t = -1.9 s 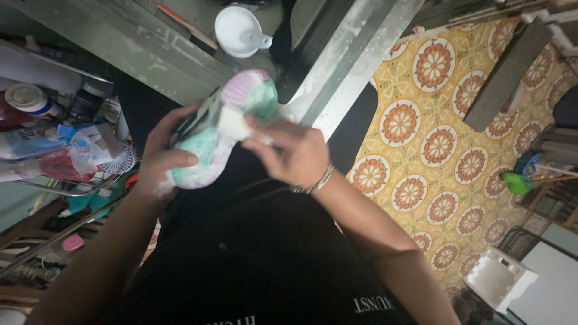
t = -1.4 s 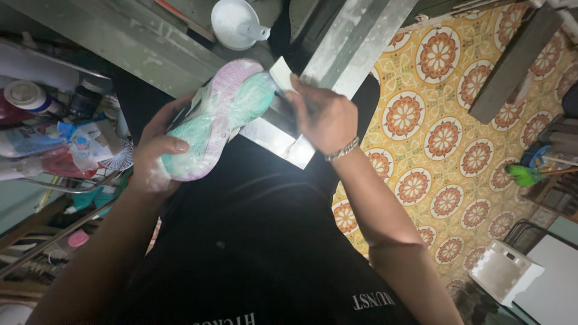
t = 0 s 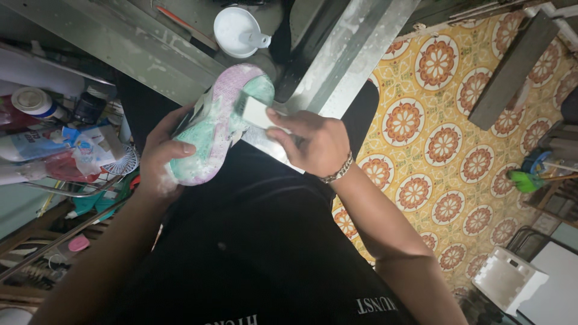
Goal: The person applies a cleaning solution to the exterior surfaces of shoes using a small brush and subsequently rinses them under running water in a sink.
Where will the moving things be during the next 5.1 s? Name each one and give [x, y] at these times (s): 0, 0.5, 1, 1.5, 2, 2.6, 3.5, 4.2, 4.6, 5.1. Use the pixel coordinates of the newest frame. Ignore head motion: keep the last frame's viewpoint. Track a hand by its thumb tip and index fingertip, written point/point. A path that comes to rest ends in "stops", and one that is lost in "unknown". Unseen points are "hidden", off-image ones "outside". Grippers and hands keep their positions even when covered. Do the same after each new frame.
black and white sneaker with green and purple sole: [217, 124] [222, 124] [221, 123] [160, 51] [187, 35] [208, 74] [243, 128] [250, 121] [252, 118] [261, 110]
white scrub brush: [264, 116] [281, 95] [272, 106] [262, 39] [277, 44] [299, 50] [300, 116] [283, 139] [300, 112] [275, 120]
left hand: [186, 149]/[201, 106] [192, 151]/[205, 105] [194, 150]/[207, 104] [187, 99]/[107, 59] [212, 102]/[153, 60] [203, 126]/[190, 65] [226, 176]/[247, 115] [229, 175]/[250, 107] [239, 173]/[255, 95] [269, 174]/[232, 78]
right hand: [274, 133]/[277, 113] [290, 109]/[293, 92] [278, 130]/[279, 111] [270, 56]/[270, 34] [241, 39]/[244, 39] [310, 76]/[312, 35] [301, 130]/[308, 108] [296, 142]/[300, 118] [299, 128]/[305, 105] [285, 138]/[292, 112]

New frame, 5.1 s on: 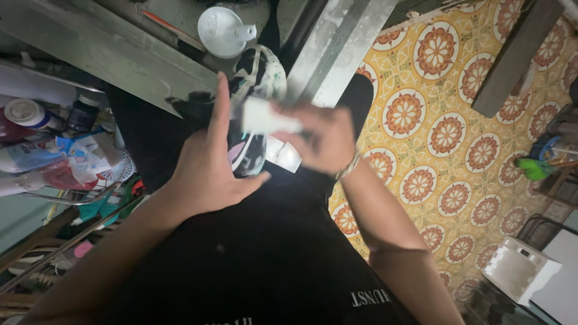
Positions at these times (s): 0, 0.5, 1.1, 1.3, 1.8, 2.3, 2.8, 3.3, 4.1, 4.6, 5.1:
black and white sneaker with green and purple sole: [250, 108] [246, 101] [220, 84] [187, 82] [161, 52] [212, 83] [247, 87] [252, 76] [249, 84] [250, 86] [256, 81]
white scrub brush: [267, 118] [286, 101] [285, 51] [261, 26] [277, 35] [296, 47] [275, 91] [253, 117] [268, 98] [283, 87] [269, 117]
left hand: [263, 172]/[218, 78] [263, 159]/[219, 77] [227, 136]/[171, 52] [181, 122]/[158, 101] [176, 107]/[141, 90] [216, 124]/[214, 101] [250, 126]/[237, 119] [249, 124]/[244, 105] [251, 126]/[245, 108] [249, 127]/[243, 104] [249, 132]/[243, 94]
right hand: [278, 135]/[284, 109] [280, 128]/[288, 102] [287, 75]/[300, 52] [278, 62]/[275, 23] [239, 48]/[241, 47] [300, 89]/[316, 32] [278, 110]/[284, 86] [263, 138]/[267, 117] [275, 118]/[281, 98] [286, 101]/[290, 82] [275, 134]/[281, 114]

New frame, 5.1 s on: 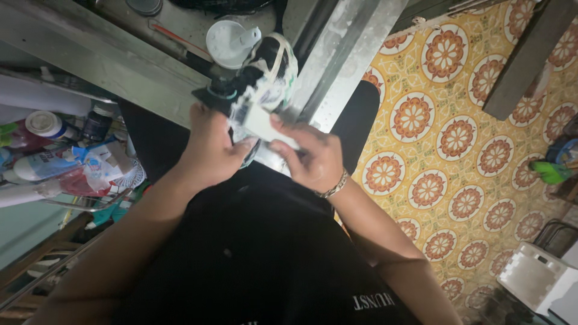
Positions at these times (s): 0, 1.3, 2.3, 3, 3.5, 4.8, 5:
black and white sneaker with green and purple sole: [255, 92] [251, 106] [254, 114] [258, 115] [255, 110] stops
white scrub brush: [266, 127] [315, 93] [311, 107] [309, 123] [310, 119] [304, 122] [301, 119]
left hand: [249, 141]/[242, 105] [245, 153]/[238, 114] [237, 160]/[243, 140] [239, 160]/[245, 145] [239, 160]/[247, 141] [239, 157]/[243, 145] [236, 158]/[236, 149]
right hand: [274, 144]/[278, 124] [309, 105]/[316, 88] [309, 128]/[314, 106] [308, 141]/[312, 122] [310, 139]/[314, 120] [309, 139]/[311, 113] [310, 132]/[314, 113]

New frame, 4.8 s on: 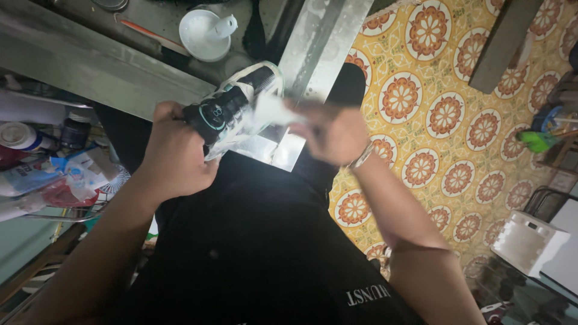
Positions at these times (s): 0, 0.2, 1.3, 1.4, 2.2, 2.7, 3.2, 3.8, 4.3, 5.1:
black and white sneaker with green and purple sole: [233, 107] [232, 104] [230, 108] [231, 109] [17, 59] outside [35, 54] [129, 97] [185, 108] [199, 118]
white scrub brush: [274, 112] [272, 109] [262, 105] [281, 75] outside outside outside outside outside hidden
orange scrub brush: [157, 40] [157, 40] [157, 40] [157, 40] [157, 40] [174, 35] [190, 30] outside [243, 83] [236, 86]
left hand: [219, 154]/[221, 142] [216, 156]/[215, 147] [232, 151]/[225, 140] [231, 152]/[220, 146] [48, 132]/[21, 114] outside outside/[30, 56] [68, 96]/[123, 86] [127, 92]/[191, 90] [126, 93]/[201, 93]
right hand: [289, 130]/[289, 103] [291, 123]/[293, 102] [284, 114]/[284, 91] [294, 88]/[297, 61] [160, 19]/outside [133, 68]/[123, 48] [204, 43]/[191, 24] [262, 29]/[270, 17] [256, 103]/[249, 64] [243, 90]/[249, 76]

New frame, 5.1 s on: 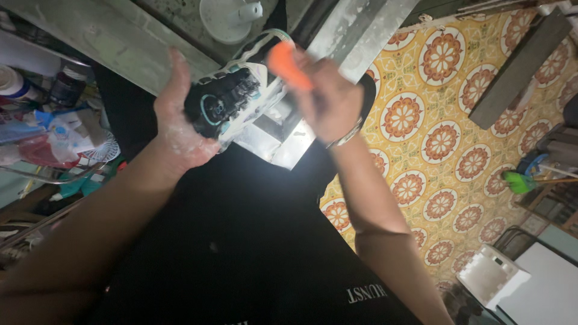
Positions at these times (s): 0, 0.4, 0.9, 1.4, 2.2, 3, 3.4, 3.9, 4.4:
black and white sneaker with green and purple sole: [239, 93] [243, 87] [246, 87] [248, 94] [252, 94] [255, 92] [255, 89] [257, 89] [252, 83]
orange scrub brush: [290, 67] [262, 92] [270, 63] [296, 48] [294, 67] [294, 74] [325, 42] [327, 70] [300, 96]
left hand: [171, 51]/[247, 67] [171, 51]/[250, 70] [179, 58]/[260, 78] [181, 65]/[261, 71] [198, 64]/[263, 80] [199, 66]/[265, 77] [196, 68]/[267, 79] [184, 59]/[264, 79] [227, 132]/[183, 53]
right hand: [290, 74]/[301, 60] [275, 98]/[276, 77] [284, 69]/[288, 52] [288, 62]/[294, 49] [287, 88]/[295, 63] [295, 86]/[301, 64] [316, 61]/[329, 41] [318, 84]/[323, 65] [289, 115]/[298, 98]

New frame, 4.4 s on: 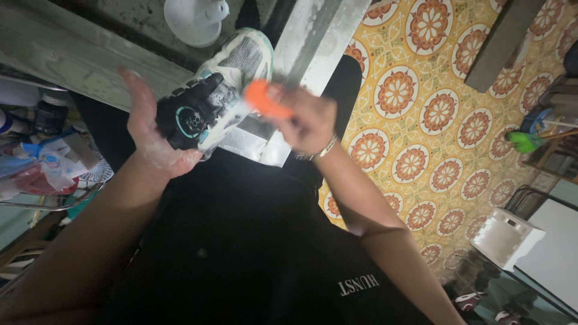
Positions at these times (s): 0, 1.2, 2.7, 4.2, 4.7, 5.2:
black and white sneaker with green and purple sole: [217, 95] [210, 107] [201, 105] [207, 102] [212, 95] [212, 92]
orange scrub brush: [268, 100] [272, 96] [297, 80] [253, 83] [264, 73] [226, 110]
left hand: [200, 146]/[142, 76] [102, 92]/[202, 71] [258, 159]/[247, 101] [267, 161]/[250, 98] [270, 153]/[257, 104] [270, 155]/[260, 111]
right hand: [262, 120]/[268, 101] [271, 108]/[276, 86] [285, 88]/[291, 63] [257, 93]/[253, 78] [253, 93]/[257, 70] [240, 114]/[235, 95]

